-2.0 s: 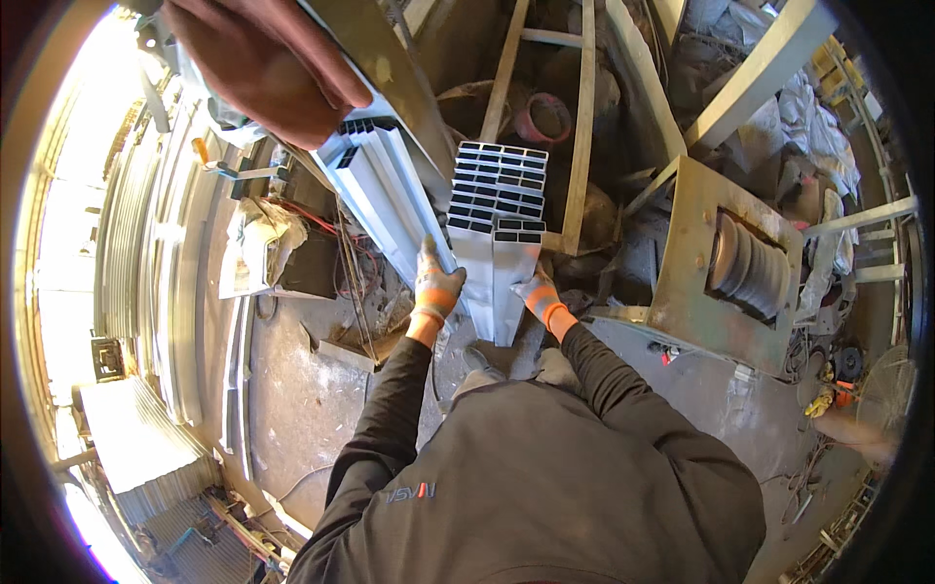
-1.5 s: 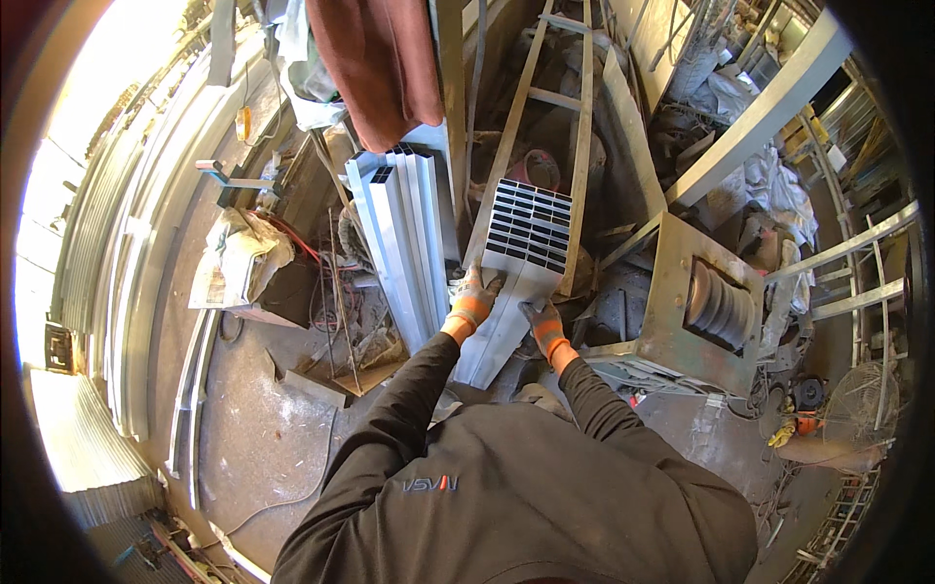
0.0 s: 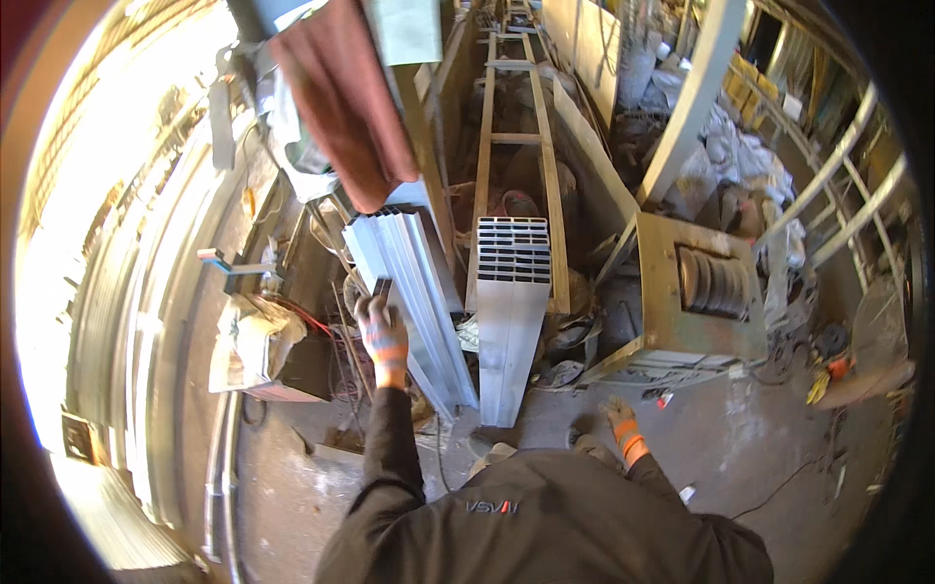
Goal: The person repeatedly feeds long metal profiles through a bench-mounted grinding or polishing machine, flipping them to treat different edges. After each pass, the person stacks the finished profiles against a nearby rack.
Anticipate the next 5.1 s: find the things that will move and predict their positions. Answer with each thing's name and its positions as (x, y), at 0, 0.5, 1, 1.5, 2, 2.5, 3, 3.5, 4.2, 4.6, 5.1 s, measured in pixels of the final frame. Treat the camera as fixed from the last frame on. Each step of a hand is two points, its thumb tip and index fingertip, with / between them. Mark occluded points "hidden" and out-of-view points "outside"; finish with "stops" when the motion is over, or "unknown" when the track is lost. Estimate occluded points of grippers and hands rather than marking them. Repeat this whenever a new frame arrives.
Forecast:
pair of long rectangular metal tubes: (394, 333) (464, 507) (646, 452) (707, 456) (715, 382) (723, 310) (722, 400) (703, 463) (737, 334) (735, 336) (703, 466)
left hand: (391, 308)/(380, 294) outside (629, 564)/(609, 538) outside (704, 503)/(689, 511) (713, 396)/(706, 387) (698, 523)/(678, 530) outside (741, 437)/(731, 439) (734, 450)/(724, 452) outside
right hand: (598, 406)/(607, 394) (546, 488)/(525, 445) (665, 483)/(657, 466) (737, 408)/(726, 406) (716, 358)/(726, 334) (718, 257)/(722, 244) (728, 397)/(736, 376) (705, 490)/(723, 460) (733, 293)/(735, 274) (731, 313)/(738, 290) (716, 476)/(729, 450)

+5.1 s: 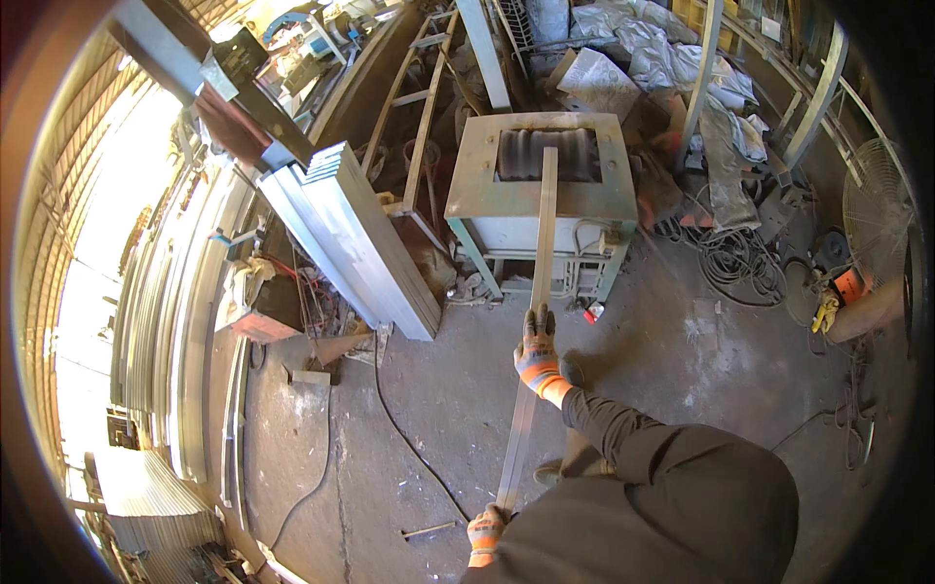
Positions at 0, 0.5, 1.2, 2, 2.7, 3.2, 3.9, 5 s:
pair of long rectangular metal tubes: (533, 343) (538, 290) (559, 171) (556, 309) (547, 176) (537, 255) (543, 275) (556, 211)
left hand: (510, 508)/(496, 511) (506, 455)/(511, 459) (557, 249)/(557, 261) (532, 463)/(530, 468) (558, 289)/(535, 288) (539, 426)/(512, 424) (530, 418)/(519, 421) (560, 311)/(547, 323)
right hand: (523, 345)/(533, 310) (548, 282)/(556, 252) (542, 147)/(546, 135) (536, 327)/(547, 299) (539, 152)/(545, 133) (527, 266)/(536, 234) (538, 260)/(542, 230) (541, 177)/(545, 160)

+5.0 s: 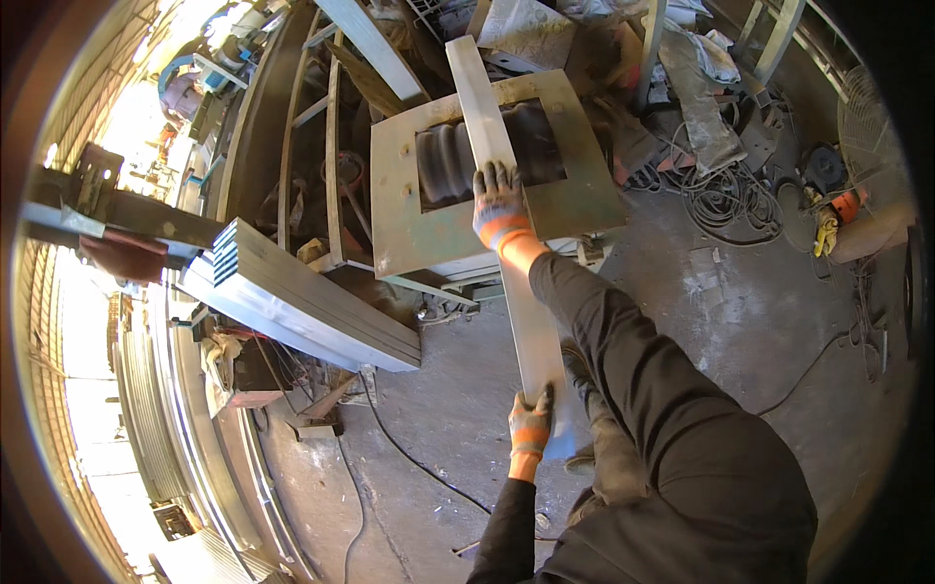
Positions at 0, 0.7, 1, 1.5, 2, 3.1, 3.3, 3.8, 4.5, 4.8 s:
pair of long rectangular metal tubes: (514, 248) (524, 229) (509, 192) (523, 199) (529, 389) (452, 496) (519, 434) (526, 398) outside (490, 572)
left hand: (549, 385)/(536, 393) (556, 396)/(540, 402) (546, 320)/(532, 333) (560, 338)/(550, 354) (538, 544)/(517, 550) outside (519, 573)/(481, 573) (504, 549)/(464, 557) outside outside
right hand: (481, 200)/(482, 171) (492, 199)/(494, 169) (476, 141)/(477, 115) (491, 153)/(484, 128) (504, 385)/(546, 341) outside (509, 515)/(508, 479) (540, 406)/(531, 365) outside outside

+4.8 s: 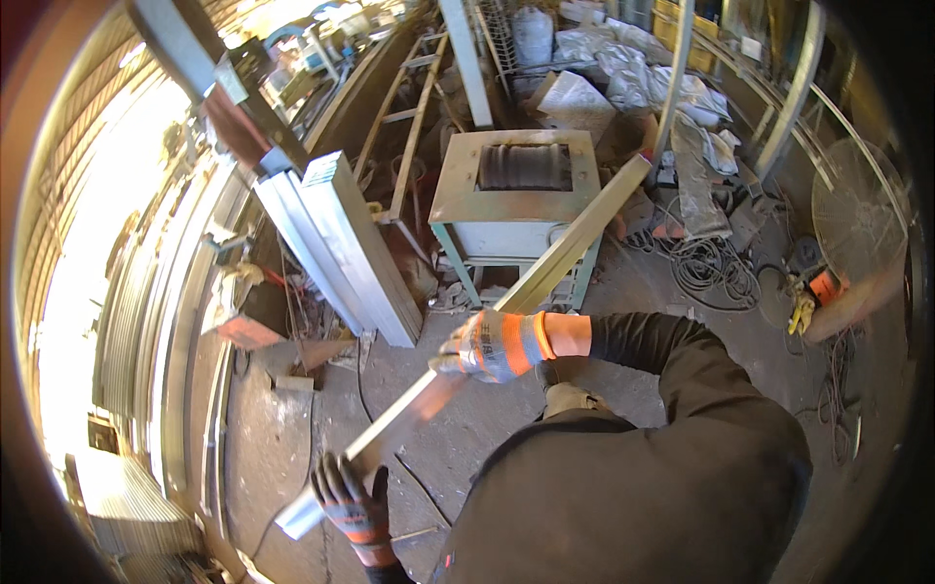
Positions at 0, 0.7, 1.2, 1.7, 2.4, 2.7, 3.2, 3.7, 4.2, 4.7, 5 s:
pair of long rectangular metal tubes: (475, 339) (505, 229) (527, 191) (522, 265) (521, 251) (523, 179) (521, 211) (510, 319) (519, 241) (527, 195) (527, 238)
left hand: (395, 470)/(338, 451) (495, 324)/(488, 346) (518, 250)/(515, 277) (508, 363)/(505, 381) (523, 379)/(491, 365) (527, 269)/(508, 240) (522, 325)/(506, 294) (504, 473)/(482, 444) (506, 358)/(497, 369) (528, 267)/(518, 274) (519, 351)/(514, 355)
right hand: (475, 370)/(435, 359) (485, 216)/(499, 199) (512, 167)/(519, 155) (505, 256)/(515, 236) (500, 256)/(512, 225) (515, 170)/(520, 152) (513, 214)/(522, 187) (495, 334)/(506, 299) (523, 235)/(521, 211) (511, 173)/(515, 159) (510, 233)/(517, 214)

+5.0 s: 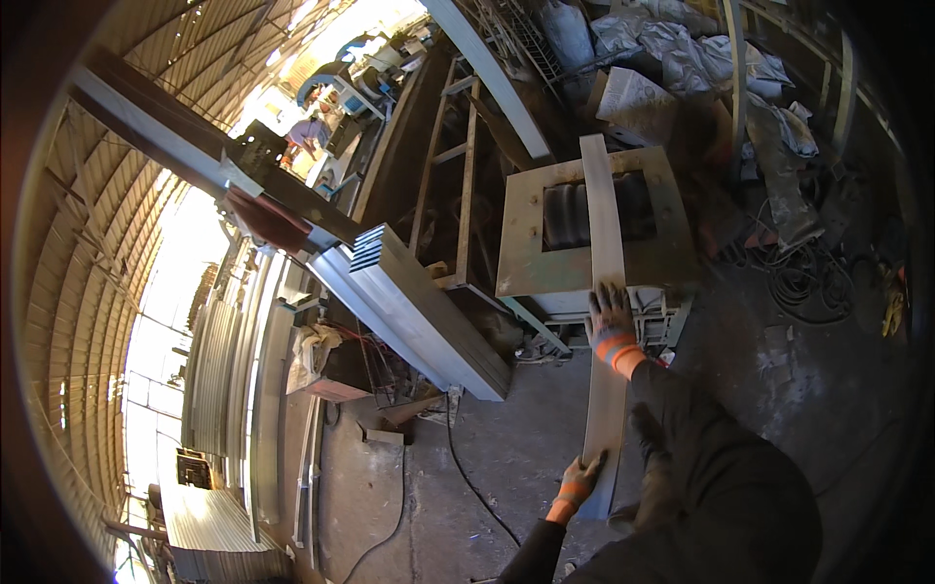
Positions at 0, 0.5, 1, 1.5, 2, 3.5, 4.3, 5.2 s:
pair of long rectangular metal tubes: (609, 321) (595, 393) (596, 230) (598, 277) (572, 437) (550, 478) (584, 375) (611, 289)
left hand: (602, 456)/(598, 453) (574, 554)/(555, 546) (605, 353)/(587, 318) (601, 442)/(585, 410) (562, 580)/(537, 556) outside (564, 522)/(560, 527) (594, 413)/(598, 423)
right hand: (588, 318)/(595, 291) (574, 416)/(584, 383) (586, 212)/(584, 197) (584, 289)/(584, 265) (555, 459)/(571, 424) (560, 492)/(553, 481) (588, 381)/(601, 355) (590, 273)/(600, 249)

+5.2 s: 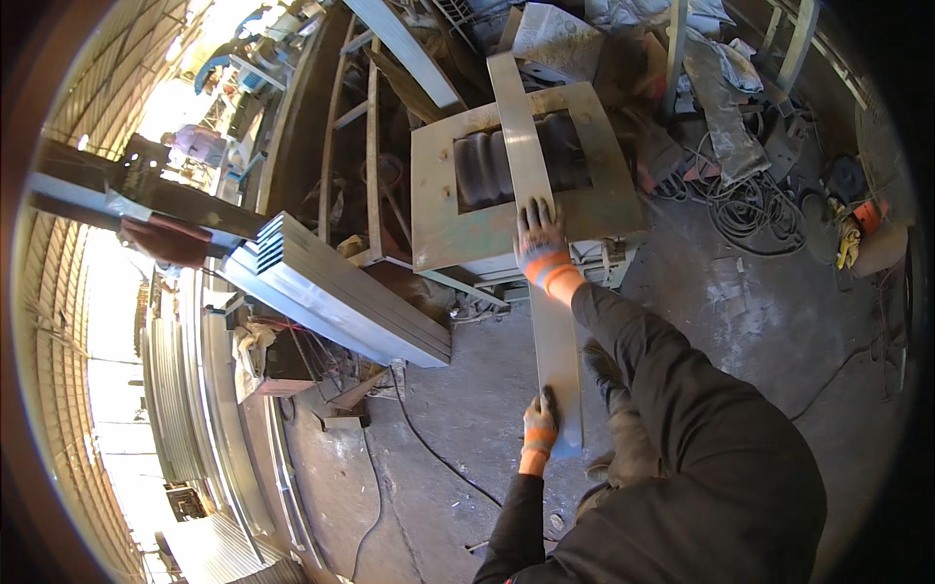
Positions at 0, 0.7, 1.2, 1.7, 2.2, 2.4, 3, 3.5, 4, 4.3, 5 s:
pair of long rectangular metal tubes: (544, 251) (553, 424) (531, 329) (532, 180) (537, 279) (539, 360) (379, 583) (377, 401) (528, 277) (525, 222) (538, 328)
left hand: (545, 389)/(550, 396) (546, 552)/(531, 561) (533, 493)/(533, 495) (543, 275)/(539, 297) (551, 434)/(542, 439) (544, 504)/(535, 508) outside (494, 537)/(419, 530) (540, 444)/(527, 445) (541, 337)/(535, 347) (546, 467)/(540, 463)
right hand: (517, 237)/(525, 208) (524, 445)/(545, 403) (539, 331)/(547, 286) (499, 146)/(505, 124) (514, 294)/(518, 265) (515, 389)/(521, 358) (401, 537)/(363, 550) (357, 491)/(359, 404) (498, 242)/(516, 204) (508, 186)/(506, 173) (507, 333)/(521, 295)

